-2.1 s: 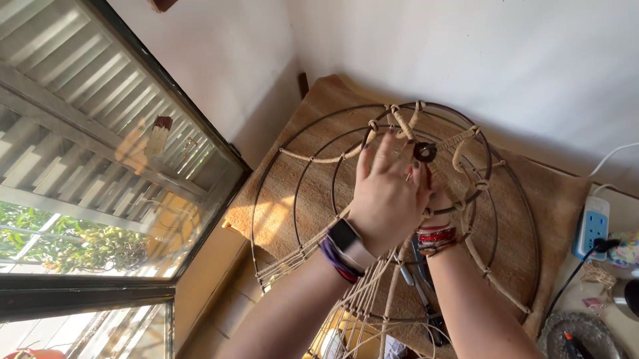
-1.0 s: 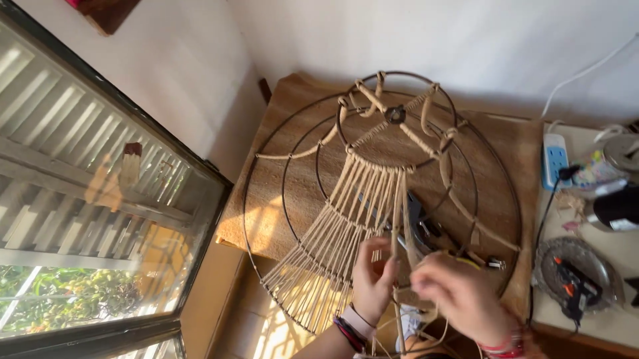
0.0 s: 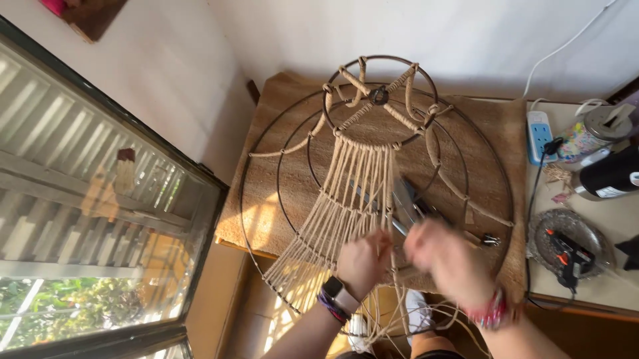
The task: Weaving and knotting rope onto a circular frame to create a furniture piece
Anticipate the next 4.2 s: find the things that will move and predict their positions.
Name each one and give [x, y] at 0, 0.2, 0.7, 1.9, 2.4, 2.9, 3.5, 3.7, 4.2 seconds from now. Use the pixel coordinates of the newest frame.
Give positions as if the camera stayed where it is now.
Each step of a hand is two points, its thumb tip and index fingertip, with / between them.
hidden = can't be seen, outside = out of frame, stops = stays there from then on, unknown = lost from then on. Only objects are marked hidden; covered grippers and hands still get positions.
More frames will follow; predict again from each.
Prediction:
long beige rope strand: [401, 244] [397, 257] [410, 254] [400, 278] [398, 290] [400, 277] [388, 254] [400, 268] [387, 245]
left hand: [392, 242]/[392, 244] [393, 249]/[403, 263] [403, 252]/[406, 262] [393, 249]/[397, 260] [392, 252]/[395, 269] [386, 252]/[391, 268] [378, 243]/[376, 244] [378, 242]/[395, 253] [380, 241]/[383, 263]
right hand: [418, 245]/[414, 257] [413, 296]/[418, 302] [414, 279]/[398, 269] [412, 295]/[409, 303] [409, 323]/[406, 324] [415, 304]/[405, 304] [382, 228]/[378, 210] [401, 274]/[405, 288] [408, 240]/[386, 210]

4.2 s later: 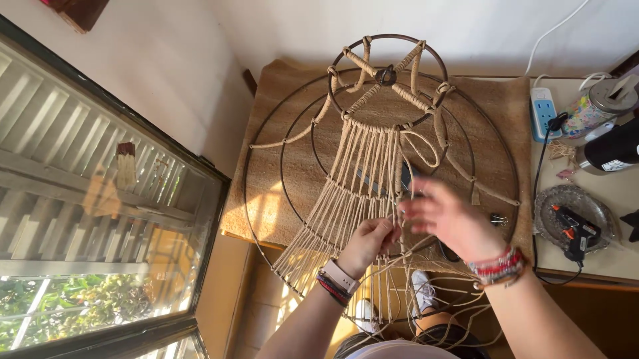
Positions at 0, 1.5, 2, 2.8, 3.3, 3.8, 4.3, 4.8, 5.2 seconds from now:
long beige rope strand: [403, 224] [419, 211] [411, 213] [411, 232] [406, 241] [412, 220] [405, 257] [411, 237] [404, 227]
left hand: [394, 221]/[399, 243] [389, 210]/[400, 227] [404, 222]/[389, 241] [400, 223]/[397, 243] [400, 227]/[391, 241] [393, 224]/[388, 248] [400, 227]/[403, 249] [402, 230]/[399, 247] [402, 228]/[401, 253]
right hand: [426, 217]/[401, 189] [439, 155]/[432, 166] [423, 182]/[400, 176] [407, 254]/[407, 263] [416, 263]/[413, 274] [423, 204]/[416, 210] [414, 280]/[419, 291] [416, 266]/[406, 260] [427, 281]/[435, 292]

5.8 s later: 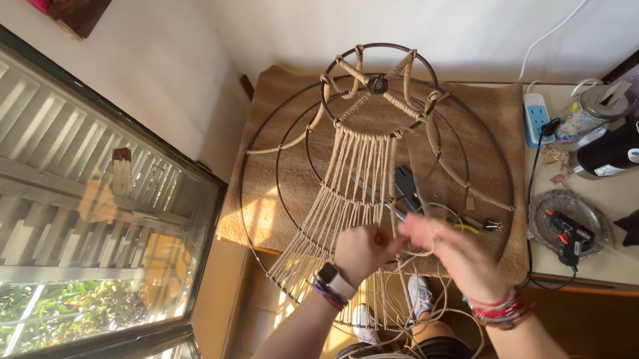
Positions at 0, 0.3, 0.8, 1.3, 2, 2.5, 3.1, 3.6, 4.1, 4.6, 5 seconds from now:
long beige rope strand: [411, 239] [400, 262] [406, 266] [394, 242] [390, 220] [393, 229] [404, 216] [396, 212] [395, 235] [446, 256] [405, 258]
left hand: [401, 237]/[393, 246] [391, 232]/[398, 256] [371, 261]/[374, 241] [375, 275]/[376, 240] [391, 239]/[376, 213] [388, 238]/[381, 213] [390, 196]/[380, 180] [389, 178]/[385, 180] [396, 268]/[397, 285] [427, 276]/[430, 284] [395, 260]/[404, 278]
right hand: [426, 254]/[406, 231] [419, 285]/[423, 285] [404, 281]/[402, 271] [390, 209]/[387, 180] [376, 202]/[396, 194] [383, 182]/[379, 187] [395, 163]/[388, 159] [394, 164]/[389, 161] [405, 167]/[398, 165] [464, 197]/[453, 219] [424, 299]/[421, 303]

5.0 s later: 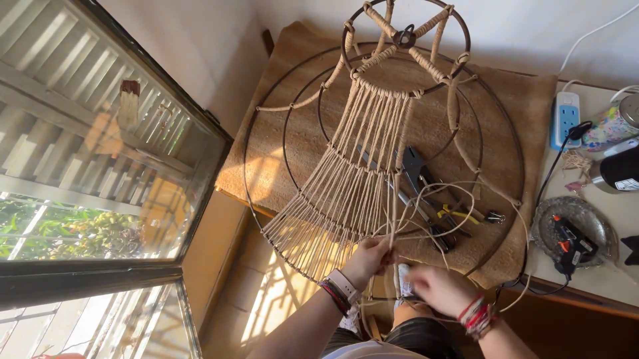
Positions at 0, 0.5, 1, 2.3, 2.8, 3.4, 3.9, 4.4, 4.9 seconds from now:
long beige rope strand: [401, 239] [400, 235] [394, 212] [394, 201] [399, 212] [385, 211] [389, 215] [385, 222] [392, 229]
left hand: [392, 239]/[397, 258] [389, 244]/[401, 251] [385, 237]/[396, 250] [379, 234]/[382, 248] [404, 234]/[411, 228] [384, 249]/[378, 245] [375, 242]/[372, 242] [378, 241]/[379, 234] [376, 239]/[375, 244]
right hand: [414, 282]/[410, 285] [413, 269]/[412, 278] [396, 144]/[393, 164] [413, 143]/[403, 155] [404, 207]/[408, 188] [387, 193]/[379, 183] [381, 224]/[382, 219] [392, 226]/[390, 221] [400, 236]/[398, 234]

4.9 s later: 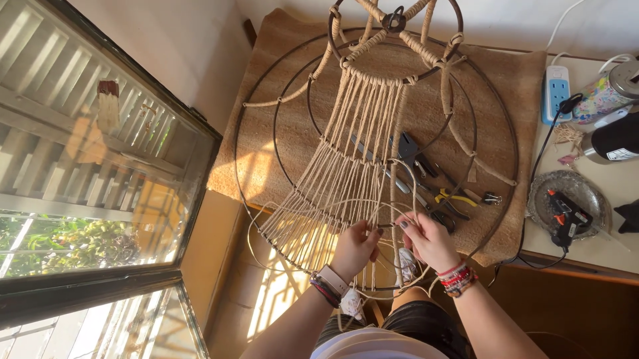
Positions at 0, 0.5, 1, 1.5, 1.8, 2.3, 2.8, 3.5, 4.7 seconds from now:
long beige rope strand: [394, 219] [402, 206] [432, 205] [402, 222] [399, 233] [421, 233] [432, 221] [389, 254] [376, 222]
left hand: [378, 232]/[378, 236] [367, 239]/[367, 215] [388, 236]/[397, 236] [395, 238]/[389, 255] [389, 238]/[396, 244] [390, 245]/[380, 255] [390, 240]/[377, 250] [388, 234]/[390, 255] [378, 227]/[384, 254]
right hand: [403, 226]/[400, 224] [404, 173]/[401, 176] [469, 166]/[454, 181] [404, 203]/[387, 204] [427, 246]/[427, 266] [437, 258]/[422, 271] [445, 234]/[432, 244] [400, 259]/[391, 265] [385, 230]/[371, 218]

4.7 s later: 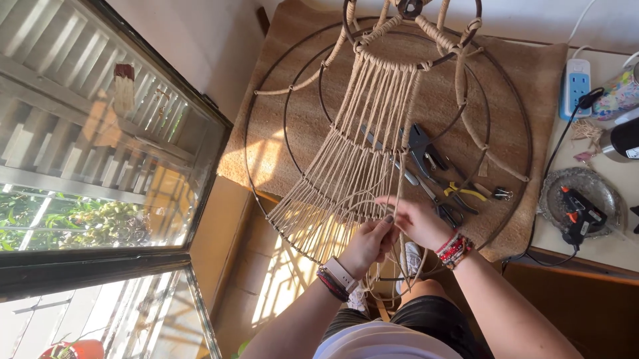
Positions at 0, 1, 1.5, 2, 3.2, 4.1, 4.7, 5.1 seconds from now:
long beige rope strand: [387, 211] [403, 207] [404, 227] [414, 192] [450, 203] [400, 245] [415, 239] [400, 258]
left hand: [390, 217]/[394, 243] [393, 229]/[387, 245] [388, 221]/[397, 233] [389, 220]/[396, 232] [380, 218]/[390, 219] [399, 227]/[395, 248] [405, 238]/[400, 251] [387, 223]/[392, 249]
right hand: [396, 220]/[382, 208] [412, 156]/[400, 170] [410, 243]/[399, 250] [457, 104]/[445, 117] [458, 153]/[446, 174] [411, 266]/[404, 277] [410, 247]/[399, 238] [417, 266]/[418, 275]

